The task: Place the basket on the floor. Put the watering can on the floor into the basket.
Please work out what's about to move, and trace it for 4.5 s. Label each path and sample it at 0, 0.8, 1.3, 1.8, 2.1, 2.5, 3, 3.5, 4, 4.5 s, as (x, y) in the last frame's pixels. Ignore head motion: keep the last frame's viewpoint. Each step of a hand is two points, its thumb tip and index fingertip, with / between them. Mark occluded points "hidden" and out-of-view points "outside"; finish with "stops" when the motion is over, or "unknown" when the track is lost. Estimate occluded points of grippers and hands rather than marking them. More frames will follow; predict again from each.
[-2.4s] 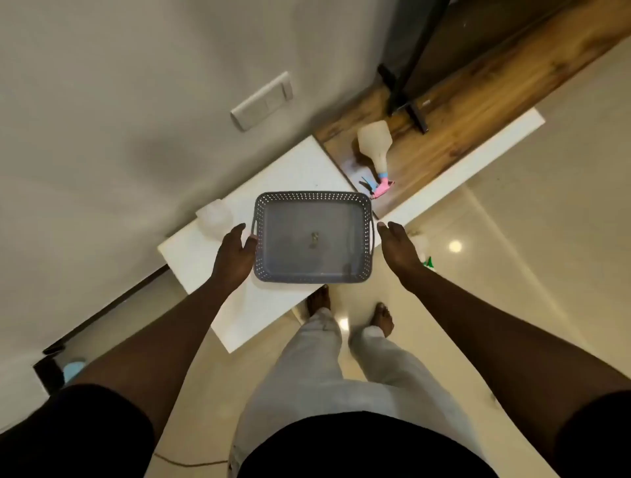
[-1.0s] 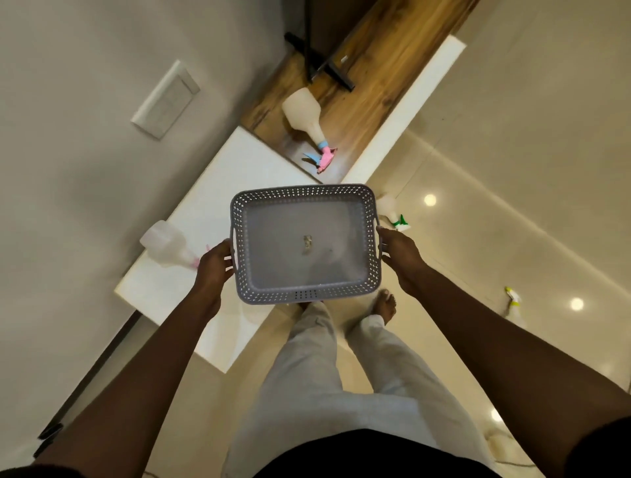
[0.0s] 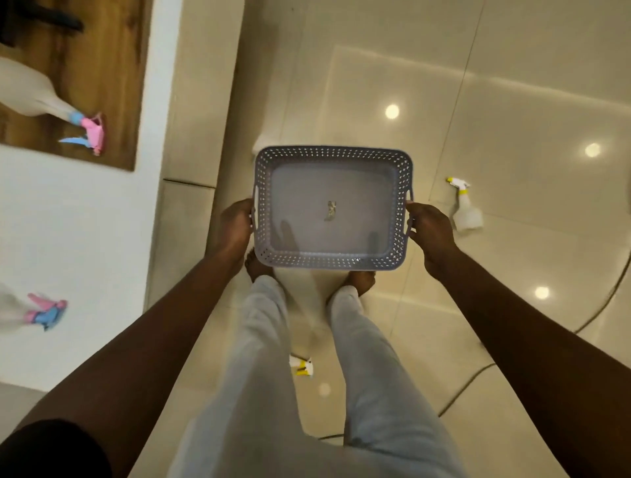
gray perforated plastic basket: (332, 208) (364, 210) stops
spray bottle with green trigger: (264, 145) (264, 145) (264, 145) (264, 145) (274, 151) (273, 140) (280, 137) (328, 156) (347, 189) (342, 188)
left hand: (253, 205)/(270, 211) (317, 197)/(323, 204) (318, 190)/(320, 200) (277, 162)/(261, 149) (276, 151)/(259, 136) (272, 149)/(253, 133) (274, 156)/(255, 136) (315, 162)/(311, 151) (339, 191)/(344, 185) (335, 189)/(338, 186)
right hand: (406, 203)/(403, 209) (406, 216)/(407, 217) (404, 213)/(406, 216) (344, 182)/(346, 176) (299, 165)/(306, 165) (294, 158)/(299, 161) (292, 138)/(293, 137) (327, 165)/(337, 154) (346, 201)/(354, 186) (341, 199)/(347, 184)

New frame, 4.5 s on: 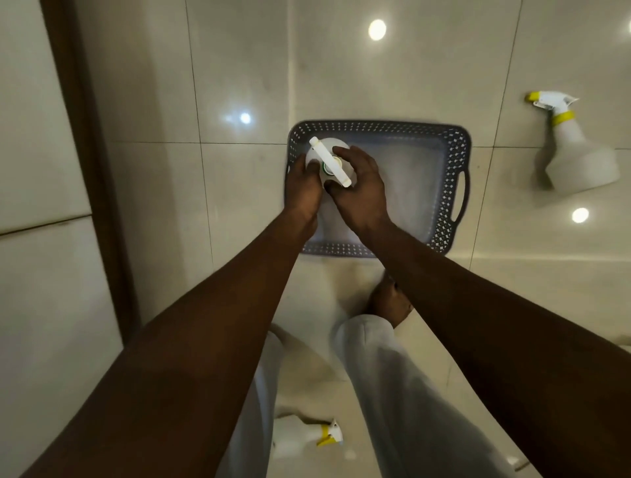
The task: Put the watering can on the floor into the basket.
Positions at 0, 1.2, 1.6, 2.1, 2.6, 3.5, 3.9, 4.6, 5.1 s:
spray bottle with yellow nozzle: (577, 154) (577, 154) (577, 154) (561, 166) (558, 161) (353, 218) (338, 218) (333, 215) (333, 215)
left hand: (316, 168)/(322, 158) (463, 193)/(473, 198) (527, 148)/(510, 140) (564, 166)/(552, 177) (548, 156)/(524, 146) (345, 229)/(343, 200) (336, 231)/(321, 203) (280, 312)/(257, 257) unknown
right hand: (332, 186)/(338, 153) (563, 174)/(582, 153) (593, 146)/(610, 135) (578, 150)/(573, 155) (586, 158)/(583, 149) (344, 249)/(363, 200) (332, 238)/(347, 198) (348, 307)/(365, 260) unknown

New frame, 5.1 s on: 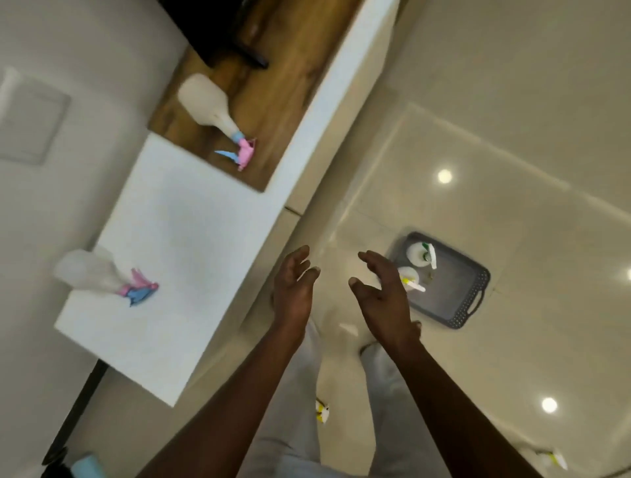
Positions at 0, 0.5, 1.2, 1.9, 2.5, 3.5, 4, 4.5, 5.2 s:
spray bottle with pink head and blue trigger: (213, 110) (213, 110) (213, 110) (216, 113) (276, 169) (509, 311) (475, 292) (456, 271) (453, 272)
left hand: (315, 268)/(309, 247) (169, 197)/(165, 178) (183, 114)/(172, 105) (196, 98)/(192, 95) (258, 147)/(268, 163) (501, 292)/(487, 294) (464, 294)/(462, 294) (447, 272)/(452, 272) (445, 280)/(449, 284)
right hand: (353, 281)/(361, 254) (251, 216)/(254, 185) (216, 97)/(226, 78) (213, 98)/(223, 85) (278, 145)/(289, 137) (526, 310)/(514, 302) (480, 288)/(476, 285) (455, 267)/(454, 267) (464, 275)/(457, 280)

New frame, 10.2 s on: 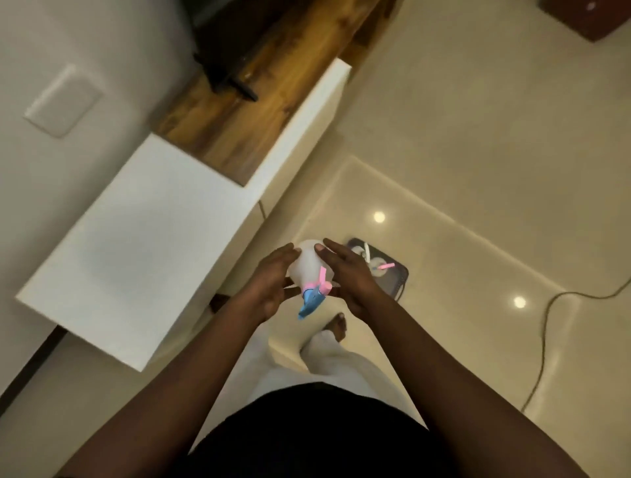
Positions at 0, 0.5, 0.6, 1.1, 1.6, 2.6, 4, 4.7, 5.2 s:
spray bottle with blue head and pink trigger: (311, 271) (390, 308) (392, 306) (392, 300) (374, 293) (370, 286) stops
spray bottle with white head and yellow collar: hidden (450, 426) (450, 426) (450, 426) (450, 426) (450, 426) (450, 426) (450, 426) (460, 435)
left hand: (301, 251)/(298, 249) (390, 289)/(380, 289) (394, 289)/(376, 285) (393, 291)/(386, 296) (376, 286)/(372, 291) (367, 286)/(369, 288) (488, 406)/(482, 403) (465, 422)/(455, 416) (465, 431)/(456, 429)
right hand: (317, 246)/(320, 240) (409, 299)/(406, 293) (413, 299)/(409, 296) (407, 291)/(402, 295) (383, 285)/(381, 287) (382, 287)/(380, 288) (487, 455)/(481, 461) (465, 437)/(453, 440) (467, 436)/(457, 434)

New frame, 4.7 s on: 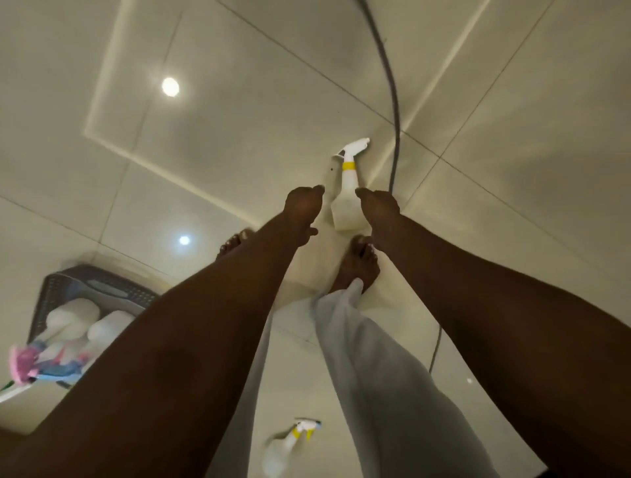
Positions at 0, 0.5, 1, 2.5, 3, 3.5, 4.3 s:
spray bottle with white head and yellow collar: (349, 200) (352, 200) (259, 245) outside outside (41, 321) (45, 323)
left hand: (324, 189)/(319, 197) (342, 194)/(343, 201) (209, 265)/(214, 210) outside outside/(25, 360) (49, 323)/(62, 313) (67, 333)/(74, 324)
right hand: (356, 189)/(369, 196) (354, 185)/(358, 191) (262, 214)/(269, 144) outside outside (55, 315)/(40, 311) (57, 293)/(45, 291)

